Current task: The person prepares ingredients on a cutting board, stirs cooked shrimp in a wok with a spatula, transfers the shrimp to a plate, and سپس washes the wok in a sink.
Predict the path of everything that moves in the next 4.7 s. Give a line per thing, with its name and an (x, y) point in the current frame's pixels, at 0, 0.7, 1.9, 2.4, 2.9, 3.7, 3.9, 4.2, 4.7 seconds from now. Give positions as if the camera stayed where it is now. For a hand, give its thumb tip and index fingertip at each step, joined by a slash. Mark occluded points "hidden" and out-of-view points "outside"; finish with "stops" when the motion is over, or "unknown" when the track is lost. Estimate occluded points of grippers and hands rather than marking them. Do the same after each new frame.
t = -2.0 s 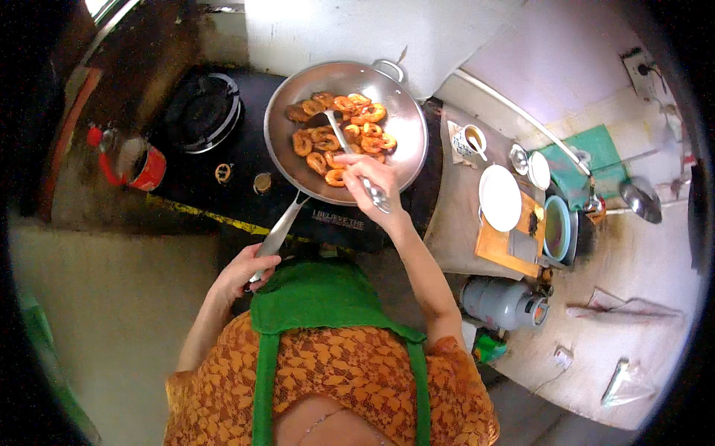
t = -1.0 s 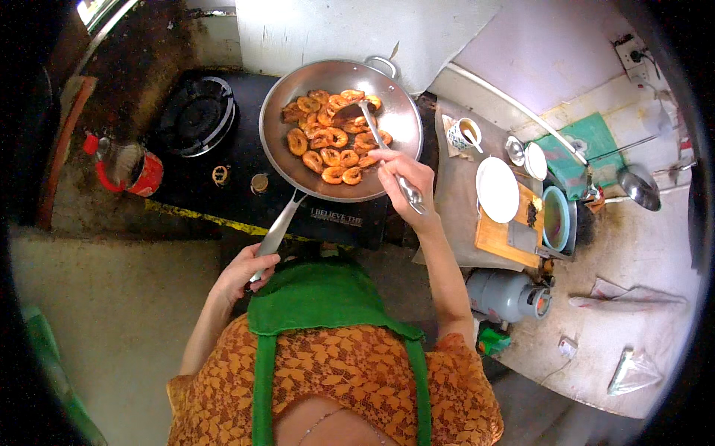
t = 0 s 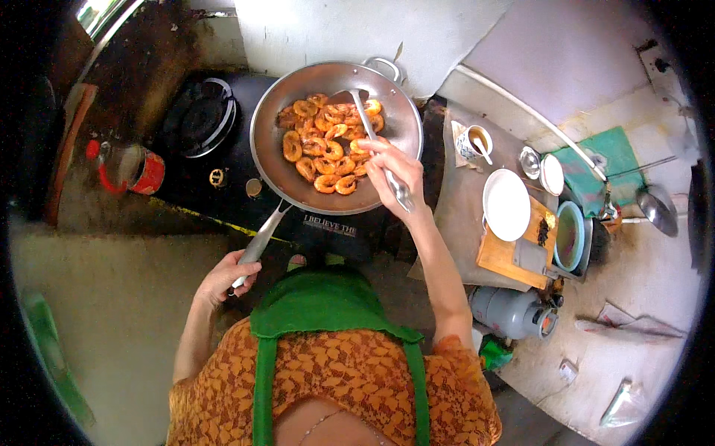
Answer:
metal spatula: (370, 132) (375, 160) (324, 119) (407, 185) (335, 172) (398, 202) (402, 193) (381, 138) (352, 158)
pile of cooked shrimp: (330, 142) (333, 143) (323, 149) (335, 150) (322, 131) (324, 152) (328, 150) (317, 139) (312, 154)
left hand: (260, 265)/(254, 263) (256, 265)/(250, 261) (273, 261)/(274, 260) (262, 258)/(264, 257) (272, 262)/(274, 260) stops
right hand: (371, 163)/(376, 166) (375, 198)/(382, 189) (361, 136)/(349, 125) (444, 251)/(436, 216) (362, 215)/(355, 188) (437, 249)/(427, 216) (433, 237)/(424, 209) (406, 174)/(402, 149) (378, 202)/(374, 178)

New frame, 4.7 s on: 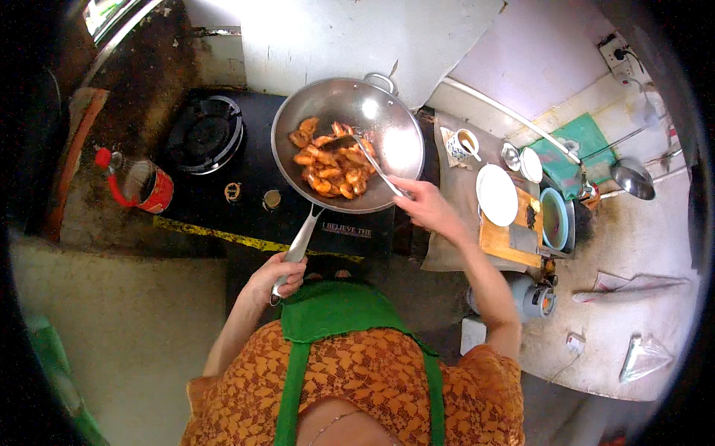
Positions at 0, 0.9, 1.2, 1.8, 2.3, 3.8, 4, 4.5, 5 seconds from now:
metal spatula: (371, 162) (370, 180) (402, 209) (345, 143) (417, 196) (379, 146) (402, 174) (399, 146) (385, 182)
pile of cooked shrimp: (333, 161) (338, 149) (340, 150) (341, 144) (346, 153) (350, 157) (340, 162) stops
right hand: (398, 198)/(391, 178) (402, 217)/(393, 191) (439, 244)/(423, 219) (362, 177)/(357, 156) (450, 229)/(437, 207) (383, 177)/(384, 161) (424, 218)/(417, 193) (406, 179)/(405, 160) (406, 221)/(399, 194)

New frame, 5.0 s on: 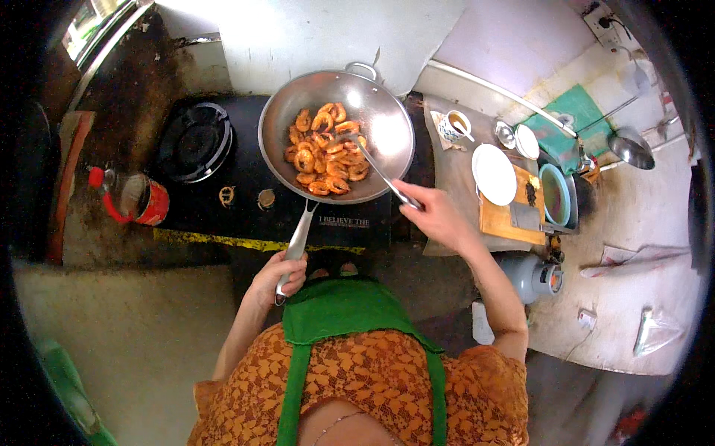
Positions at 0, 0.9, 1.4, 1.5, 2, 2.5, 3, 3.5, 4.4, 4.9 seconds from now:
metal spatula: (378, 169) (364, 153) (352, 186) (336, 173) (353, 149) (393, 169) (385, 146) (371, 130) (343, 119) (333, 138)
pile of cooked shrimp: (326, 151) (336, 156) (335, 146) (334, 140) (337, 144) (335, 139) (329, 143) (331, 150) (326, 156) (339, 162)
left hand: (303, 261)/(301, 260) (306, 261)/(305, 259) (306, 261)/(303, 260) (304, 261)/(303, 260) (304, 260)/(303, 259) (304, 260)/(303, 259) (303, 261)/(301, 258) (304, 259)/(303, 260) (312, 251)/(308, 245) (331, 260)/(324, 255)
right hand: (403, 207)/(394, 181) (395, 186)/(381, 164) (382, 226)/(370, 203) (361, 210)/(352, 188) (395, 180)/(380, 158) (423, 208)/(412, 185) (408, 181)/(404, 161) (391, 158)/(383, 140) (376, 150)/(370, 140) (369, 151)/(360, 145)

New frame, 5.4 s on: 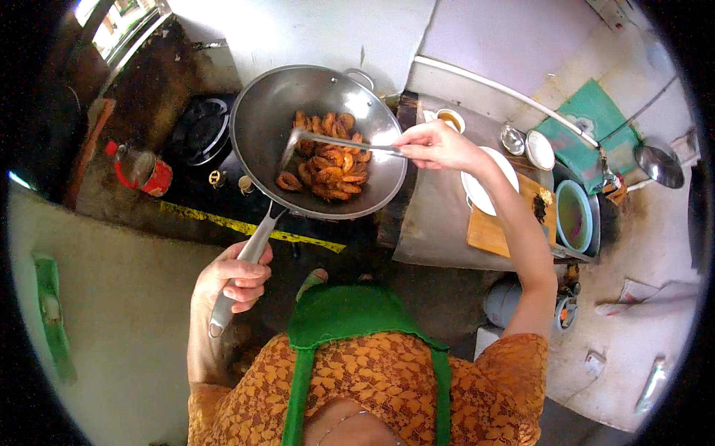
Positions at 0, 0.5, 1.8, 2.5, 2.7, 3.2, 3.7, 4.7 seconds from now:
steel wok with long handle: (318, 143) (398, 162) (540, 218) (568, 200) (567, 193) (566, 187) (565, 191) (562, 197)
metal spatula: (337, 142) (447, 175) (497, 172) (512, 173) (515, 171) (520, 163) (517, 219) (509, 177)
pile of cooked shrimp: (328, 158) (393, 165) (484, 208) (520, 199) (524, 198) (526, 193) (529, 191) (531, 189)
left hand: (261, 272)/(255, 263) (284, 276)/(283, 265) (498, 333)/(497, 322) (569, 293)/(570, 290) (575, 285)/(575, 283) (581, 278)/(579, 279) (584, 289)/(580, 288) (585, 301)/(583, 299)
right hand: (401, 154)/(391, 149) (496, 183)/(493, 178) (518, 188)/(515, 184) (531, 181)/(527, 176) (533, 179)/(530, 174) (539, 177)/(536, 172) (538, 210)/(539, 204) (533, 184)/(531, 181)

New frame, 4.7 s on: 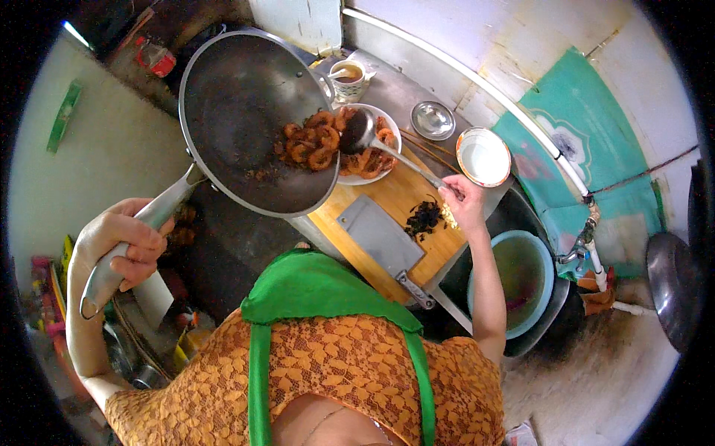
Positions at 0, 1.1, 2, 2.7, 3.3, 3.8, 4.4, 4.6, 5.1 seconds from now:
steel wok with long handle: (259, 123) (260, 119) (253, 114) (237, 121) (240, 116) (245, 110) (238, 112) (253, 103) (248, 111)
metal spatula: (400, 158) (369, 138) (303, 122) (331, 110) (319, 98) (355, 113) (379, 127) (329, 119) (387, 123)
pile of cooked shrimp: (335, 144) (353, 144) stops
left hand: (153, 238)/(152, 230) (153, 215)/(153, 212) (147, 230)/(147, 221) (140, 251)/(140, 242) (135, 238)/(136, 228) (140, 212)/(142, 206) (142, 195)/(153, 189) (139, 194)/(145, 189) (134, 202)/(139, 196)
right hand: (438, 187)/(440, 183) (412, 161)/(415, 158) (361, 143)/(356, 141) (392, 112)/(386, 108) (376, 121)/(373, 119) (403, 136)/(404, 133) (436, 148)/(438, 144) (387, 134)/(384, 132) (446, 128)/(446, 127)

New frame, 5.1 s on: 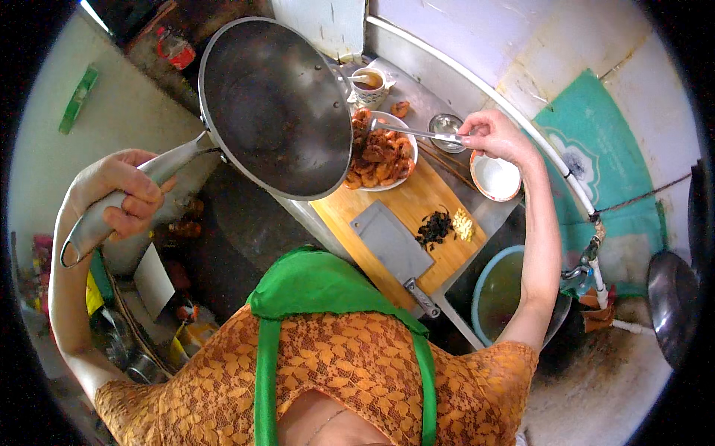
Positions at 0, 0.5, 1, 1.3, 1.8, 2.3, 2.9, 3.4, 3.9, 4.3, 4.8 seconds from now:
steel wok with long handle: (276, 108) (252, 121) (221, 122) (220, 142) (215, 154) (220, 154) (218, 158) (215, 164) (207, 168) (243, 138) (476, 257)
metal spatula: (407, 132) (412, 137) (427, 186) (404, 207) (405, 184) (378, 223) (383, 230) (383, 230) (383, 230) (383, 230) hidden
single cooked shrimp: (400, 109) (400, 109) (400, 109) (400, 109) (400, 109) (400, 109) (400, 109) (402, 112) (386, 129) hidden hidden
left hand: (151, 189)/(157, 184) (122, 226)/(128, 222) (119, 228)/(128, 221) (125, 242)/(135, 237) (131, 250)/(142, 245) (136, 246)/(147, 242) (137, 249)/(146, 244) (139, 270)/(147, 258) (130, 271)/(138, 260) (109, 229)/(128, 211) (269, 304)/(308, 278)
right hand: (464, 141)/(463, 139) (439, 158)/(432, 153) (461, 241)/(453, 227) (441, 256)/(429, 247) (429, 244)/(428, 227) (414, 262)/(415, 241) (427, 233)/(431, 229) (402, 109)/(413, 106) (394, 138)/(398, 128) (497, 244)/(493, 240) (514, 314)/(520, 316)

